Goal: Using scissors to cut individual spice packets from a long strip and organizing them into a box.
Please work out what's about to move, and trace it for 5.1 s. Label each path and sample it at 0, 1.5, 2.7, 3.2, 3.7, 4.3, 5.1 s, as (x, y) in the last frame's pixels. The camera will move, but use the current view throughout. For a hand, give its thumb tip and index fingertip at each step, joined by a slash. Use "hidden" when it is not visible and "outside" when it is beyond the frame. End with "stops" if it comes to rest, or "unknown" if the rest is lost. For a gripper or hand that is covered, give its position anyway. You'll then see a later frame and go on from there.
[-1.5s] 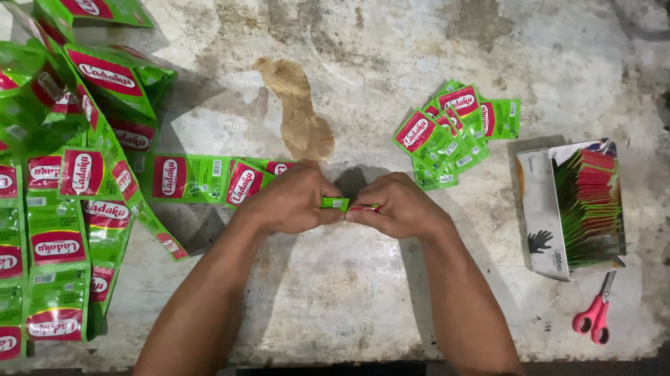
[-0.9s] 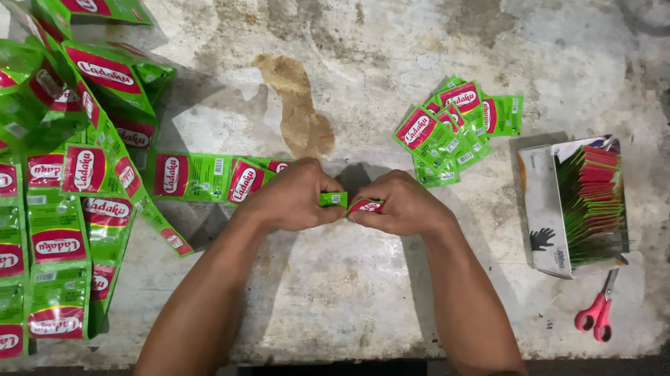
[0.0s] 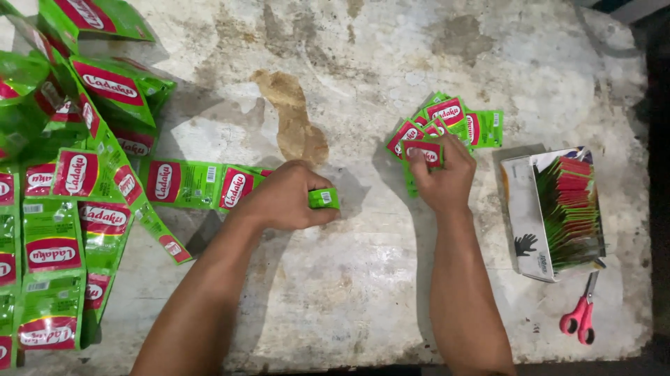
long strip of green spice packets: (232, 187) (235, 193) (243, 191) (244, 194) (239, 192) (244, 194) (238, 194)
green and red spice packet: (423, 154) (409, 150) stops
green and red spice packet: hidden (353, 191) (360, 198) (361, 196) (360, 202) (365, 200) (359, 204)
left hand: (337, 214)/(318, 209) (337, 180)/(330, 184) (339, 196)/(339, 192) (341, 190)/(349, 193) (339, 211)/(329, 205) (344, 203)/(339, 208) (341, 213)/(339, 209)
right hand: (419, 151)/(421, 151) (343, 187)/(350, 172) (346, 200)/(350, 200) (349, 194)/(347, 199) (342, 208)/(347, 205) (347, 201)/(350, 204) (340, 210)/(349, 212)

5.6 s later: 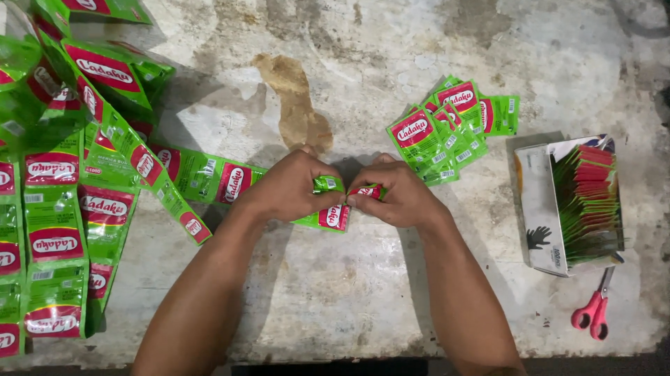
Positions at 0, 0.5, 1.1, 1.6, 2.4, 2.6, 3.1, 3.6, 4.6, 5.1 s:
long strip of green spice packets: (241, 184) (232, 182) (249, 180) (239, 180) (243, 196) (245, 198) (245, 200) (241, 198) (232, 192) (285, 192)
green and red spice packet: (367, 192) (418, 139) (418, 131) stops
green and red spice packet: hidden hidden (345, 163) (369, 149) (358, 189) (359, 190) (359, 191) (362, 185) (355, 191) (354, 197)
left hand: (344, 203)/(346, 196) (328, 194)/(330, 181) (340, 178)/(351, 142) (324, 143)/(327, 130) (349, 163)/(343, 172) (349, 162)/(344, 173) (347, 162)/(347, 168) (343, 177)/(334, 173) (333, 191)/(332, 183) unknown
right hand: (346, 200)/(352, 197) (422, 150)/(423, 126) (356, 177)/(363, 159) (394, 149)/(396, 158) (353, 171)/(351, 169) (353, 170)/(350, 171) (351, 169)/(350, 171) (351, 181)/(356, 181) (336, 196)/(345, 197) (351, 194)/(352, 197)

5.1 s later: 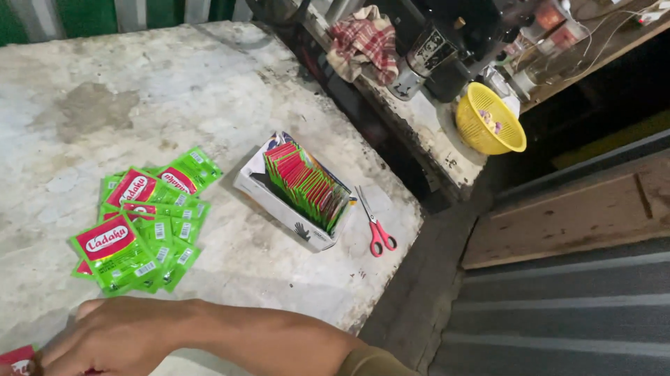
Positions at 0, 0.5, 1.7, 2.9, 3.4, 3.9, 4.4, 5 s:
green and red spice packet: outside (92, 373) outside outside (28, 295) outside stops
green and red spice packet: hidden hidden hidden hidden hidden hidden (61, 326) (87, 353)
right hand: outside outside outside outside/(74, 373) (134, 247)/(122, 226) outside/(26, 328) (79, 302)/(23, 284) (61, 369)/(73, 370)

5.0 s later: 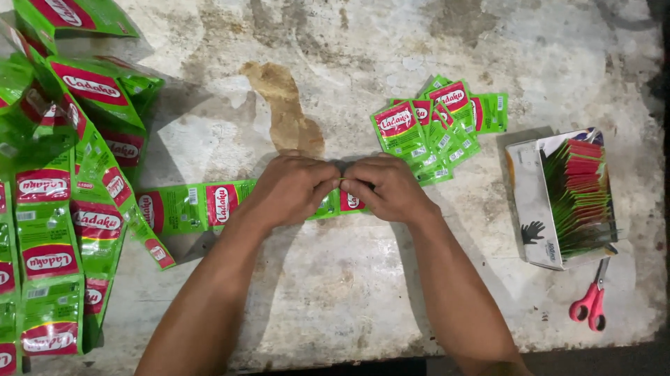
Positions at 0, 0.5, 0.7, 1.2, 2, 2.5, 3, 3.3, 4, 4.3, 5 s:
green and red spice packet: (358, 186) (362, 183) (358, 189) (361, 185) (359, 186) (357, 189) (362, 184) (359, 190) (356, 188) (362, 184) (426, 131)
left hand: (334, 178)/(325, 188) (339, 183)/(328, 190) (339, 196)/(329, 192) (340, 184)/(338, 193) (339, 191)/(333, 189) (338, 195)/(328, 198) (339, 188)/(343, 188) (339, 206)/(333, 188) (335, 200)/(314, 202) (335, 193)/(332, 195) (333, 193)/(329, 185)
right hand: (344, 183)/(344, 188) (344, 186)/(344, 186) (341, 197)/(347, 188) (343, 187)/(350, 190) (341, 197)/(348, 183) (340, 193)/(346, 191) (342, 188)/(346, 186) (341, 205)/(345, 186) (337, 193)/(345, 189) (342, 187)/(344, 182) (424, 126)/(438, 116)

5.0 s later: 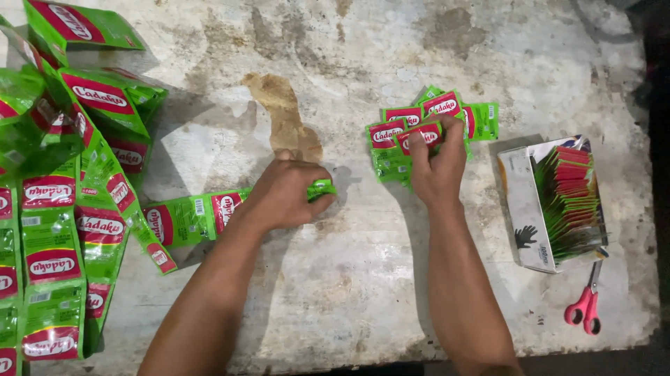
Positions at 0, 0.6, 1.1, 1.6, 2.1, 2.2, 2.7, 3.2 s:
long strip of green spice packets: (232, 209) (240, 203) (252, 196) stops
left hand: (331, 199)/(328, 191) (353, 220)/(335, 166) (329, 172)/(327, 173) (335, 183)/(330, 191) (336, 188)/(342, 186) (336, 195)/(341, 185) (336, 192)/(335, 193) (335, 210)/(335, 191)
right hand: (419, 134)/(432, 124) (337, 189)/(346, 184) (347, 176)/(364, 141) (342, 186)/(337, 188) (345, 195)/(347, 186) (345, 202)/(348, 190) (341, 195)/(340, 195) (339, 218)/(345, 200)

